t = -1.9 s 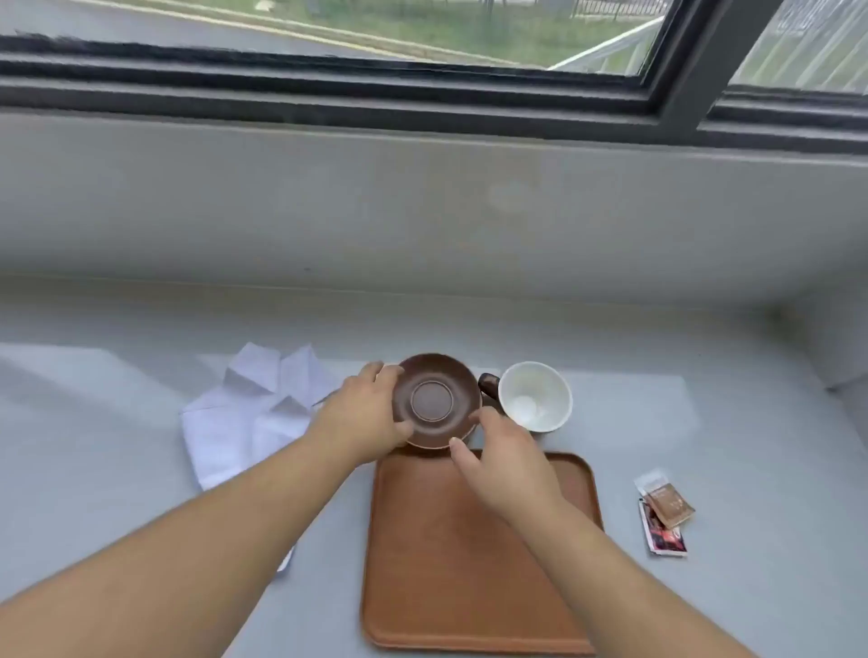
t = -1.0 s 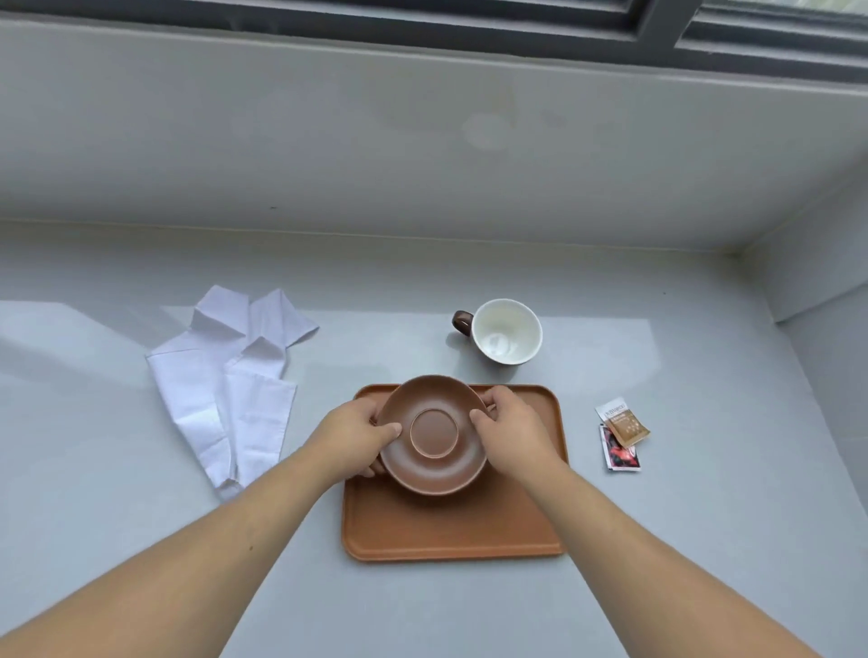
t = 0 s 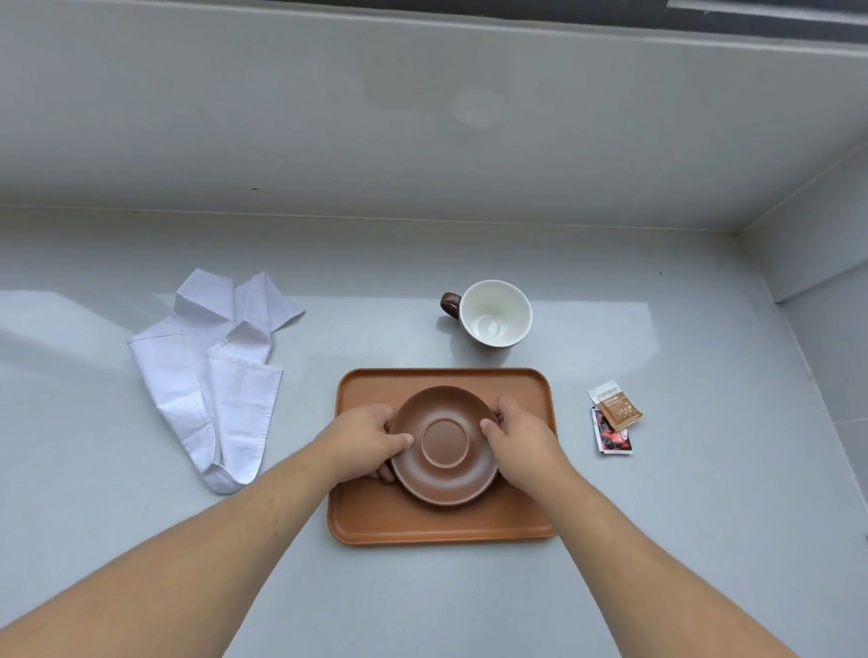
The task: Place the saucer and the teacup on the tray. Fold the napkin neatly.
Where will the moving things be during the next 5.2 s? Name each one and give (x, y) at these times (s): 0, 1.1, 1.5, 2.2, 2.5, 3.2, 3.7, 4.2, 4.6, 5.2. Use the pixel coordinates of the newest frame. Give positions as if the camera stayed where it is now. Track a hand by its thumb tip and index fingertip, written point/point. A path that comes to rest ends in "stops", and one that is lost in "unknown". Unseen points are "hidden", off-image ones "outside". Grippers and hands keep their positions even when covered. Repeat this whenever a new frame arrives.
brown and white teacup: (495, 313) (489, 317) (451, 369) (450, 433) (449, 436) (458, 432) stops
white cloth napkin: (214, 374) (214, 374) (214, 374) (214, 374) (214, 374) (214, 374) (192, 342) (156, 330) outside (60, 356)
left hand: (407, 439)/(398, 441) (444, 304)/(445, 303) (402, 365)/(399, 377) (396, 429)/(399, 439) (396, 431)/(396, 449) (167, 437)/(206, 415) (135, 411)/(144, 414) outside outside outside
right hand: (487, 419)/(491, 418) (520, 324)/(514, 320) (486, 370)/(484, 366) (485, 433)/(490, 437) (488, 438)/(489, 434) (221, 476)/(238, 454) (189, 427)/(199, 422) (218, 323)/(234, 333) outside (266, 423)/(242, 417)

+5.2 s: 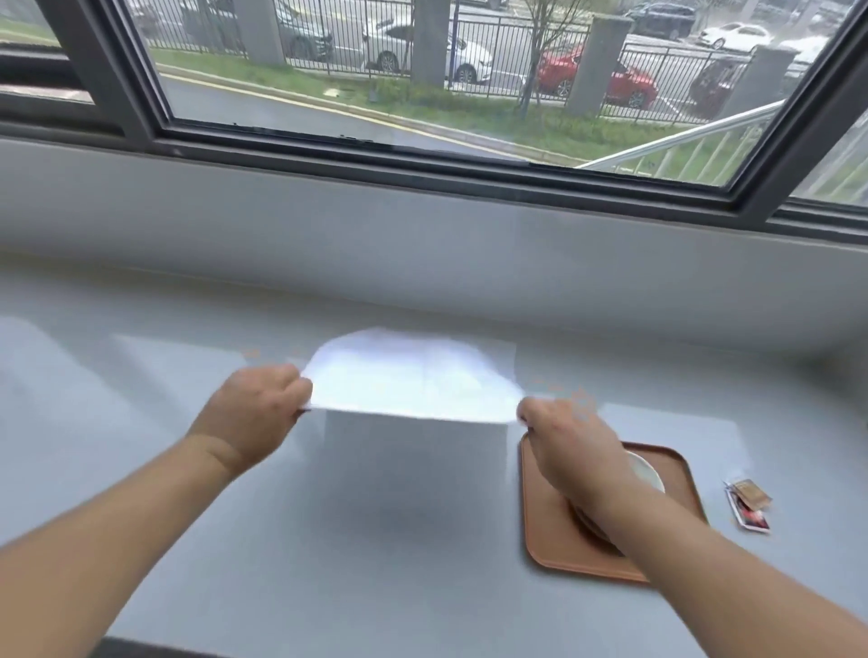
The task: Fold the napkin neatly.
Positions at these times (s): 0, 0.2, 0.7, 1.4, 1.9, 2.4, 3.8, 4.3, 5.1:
white cloth napkin: (411, 379) (417, 433) (412, 442) (416, 421) (415, 429) (405, 421) (462, 430) stops
left hand: (297, 398)/(286, 403) (247, 530)/(271, 520) (289, 504)/(277, 517) (324, 366)/(316, 375) (320, 377)/(301, 384) (309, 366)/(294, 378) (485, 388)/(480, 391) (425, 392)/(420, 385) (420, 388)/(408, 363)
right hand: (549, 433)/(534, 427) (541, 519)/(514, 514) (512, 488)/(517, 498) (512, 367)/(513, 374) (508, 372)/(515, 378) (504, 378)/(509, 381) (490, 403)/(483, 401) (504, 424)/(495, 425) (505, 386)/(509, 375)

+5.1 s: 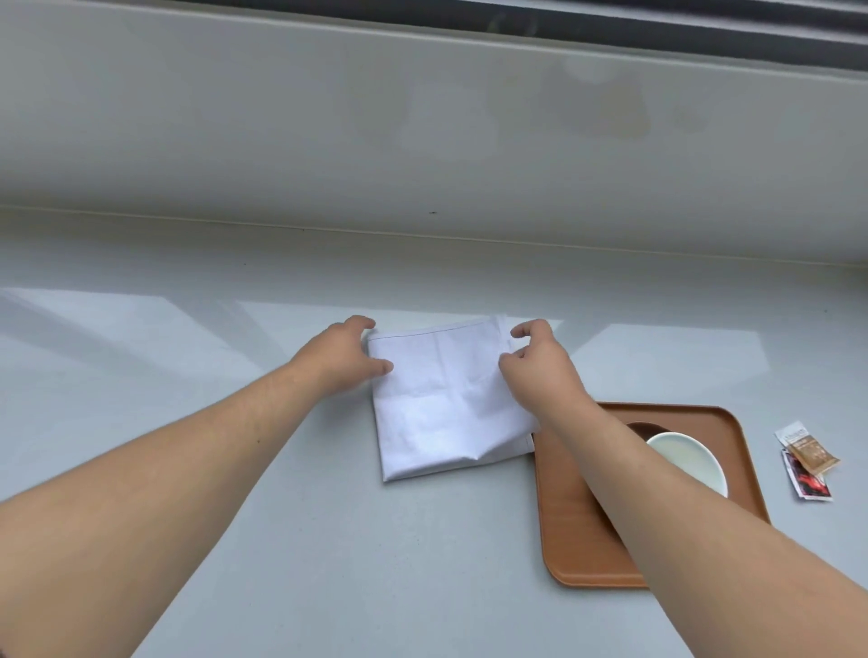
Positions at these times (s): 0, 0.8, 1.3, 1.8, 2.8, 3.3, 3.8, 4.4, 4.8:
white cloth napkin: (446, 397) (404, 443) (379, 407) (388, 410) (414, 307) (419, 421) (416, 463) (418, 451) (405, 447)
left hand: (388, 364)/(369, 323) (333, 393)/(325, 401) (307, 366)/(299, 377) (313, 399)/(311, 412) (321, 236)/(315, 254) (340, 479)/(350, 464) (332, 556)/(348, 527) (339, 505)/(348, 504) (318, 506)/(336, 477)
right hand: (509, 355)/(513, 337) (404, 490)/(405, 506) (380, 456)/(380, 468) (392, 503)/(410, 512) (517, 263)/(511, 275) (500, 475)/(491, 451) (491, 525)/(467, 491) (489, 501)/(465, 488) (482, 497)/(469, 499)

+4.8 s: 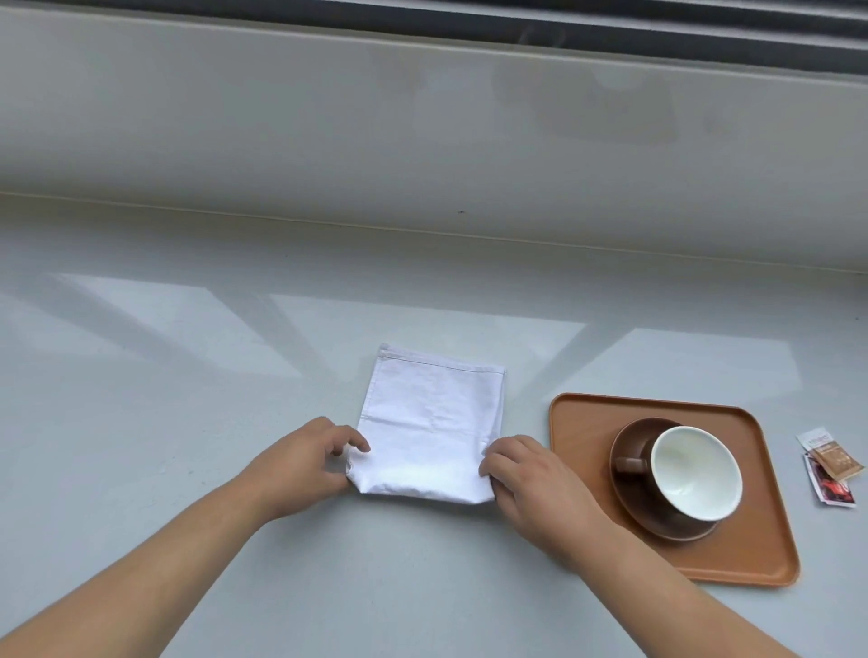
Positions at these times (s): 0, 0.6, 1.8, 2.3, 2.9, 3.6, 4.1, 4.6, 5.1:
white cloth napkin: (429, 427) (447, 390) (430, 422) (426, 455) (428, 459) (428, 446) (434, 441) (435, 449) (445, 436)
left hand: (347, 476)/(364, 451) (392, 362)/(370, 376) (390, 501)/(412, 409) (386, 446)/(370, 453) (388, 451)/(378, 463) (403, 478)/(373, 473) (410, 465)/(417, 477) (382, 513)/(414, 448) (419, 420)/(387, 450)
right hand: (499, 477)/(487, 479) (518, 388)/(526, 403) (456, 467)/(466, 473) (461, 434)/(439, 409) (434, 388)/(440, 390) (456, 444)/(454, 431) (463, 507)/(444, 481) (470, 491)/(455, 483) (480, 425)/(476, 436)

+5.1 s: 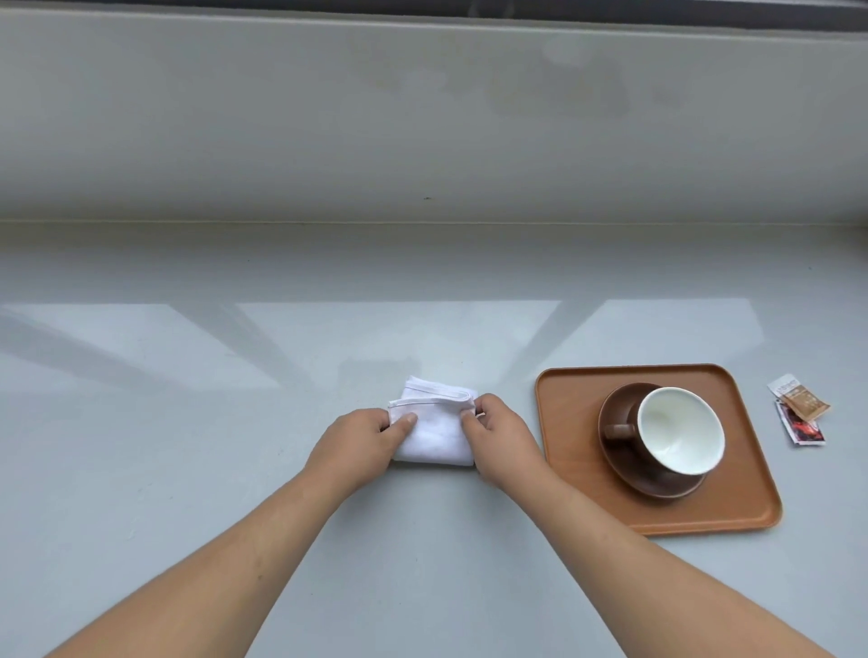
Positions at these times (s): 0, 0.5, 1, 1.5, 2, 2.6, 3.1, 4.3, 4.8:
white cloth napkin: (435, 426) (441, 422) (440, 427) (445, 424) (448, 421) (447, 416) (447, 422) (503, 421) (549, 475)
left hand: (407, 413)/(377, 448) (427, 399)/(417, 414) (429, 388)/(412, 405) (418, 394)/(411, 404) (419, 389)/(422, 402) (415, 387)/(419, 399) (430, 401)/(424, 410) (489, 415)/(492, 407) (548, 466)/(535, 461)
right hand: (469, 410)/(466, 422) (468, 414)/(469, 413) (458, 414)/(463, 408) (475, 403)/(481, 410) (486, 409)/(489, 409) (460, 391)/(464, 398) (465, 399)/(472, 382) (523, 412)/(521, 417) (591, 483)/(599, 510)

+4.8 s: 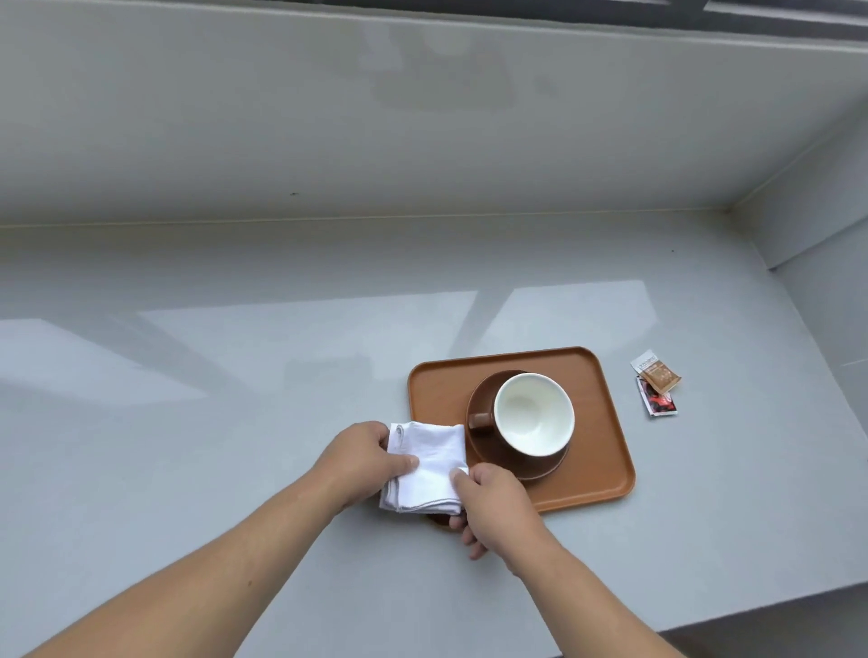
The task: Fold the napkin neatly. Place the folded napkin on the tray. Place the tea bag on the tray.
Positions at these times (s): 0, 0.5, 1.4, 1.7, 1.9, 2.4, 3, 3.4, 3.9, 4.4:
brown saucer: (517, 430) (517, 430) (517, 430) (517, 430) (517, 430) (517, 430) (521, 422) (524, 421) (529, 405) (529, 405)
brown and white teacup: (533, 415) (533, 415) (533, 415) (533, 415) (533, 415) (533, 415) (531, 405) (535, 407) (552, 404) (552, 404)
white cloth napkin: (426, 468) (458, 461) (459, 456) (460, 461) (461, 461) (465, 472) (483, 467) stops
left hand: (412, 461)/(402, 457) (445, 460)/(413, 458) (437, 454)/(404, 460) (436, 452)/(401, 458) (434, 442)/(398, 455) (433, 430)/(412, 439) (478, 396)/(468, 411) (479, 395)/(465, 409) (559, 353)/(548, 366) (664, 385)/(632, 371)
right hand: (453, 474)/(460, 499) (485, 473)/(486, 495) (434, 500)/(441, 479) (430, 504)/(440, 493) (426, 505)/(435, 496) (488, 489)/(501, 501) (569, 411)/(586, 423) (571, 413)/(585, 426) (669, 387)/(662, 393) (656, 375)/(660, 360)

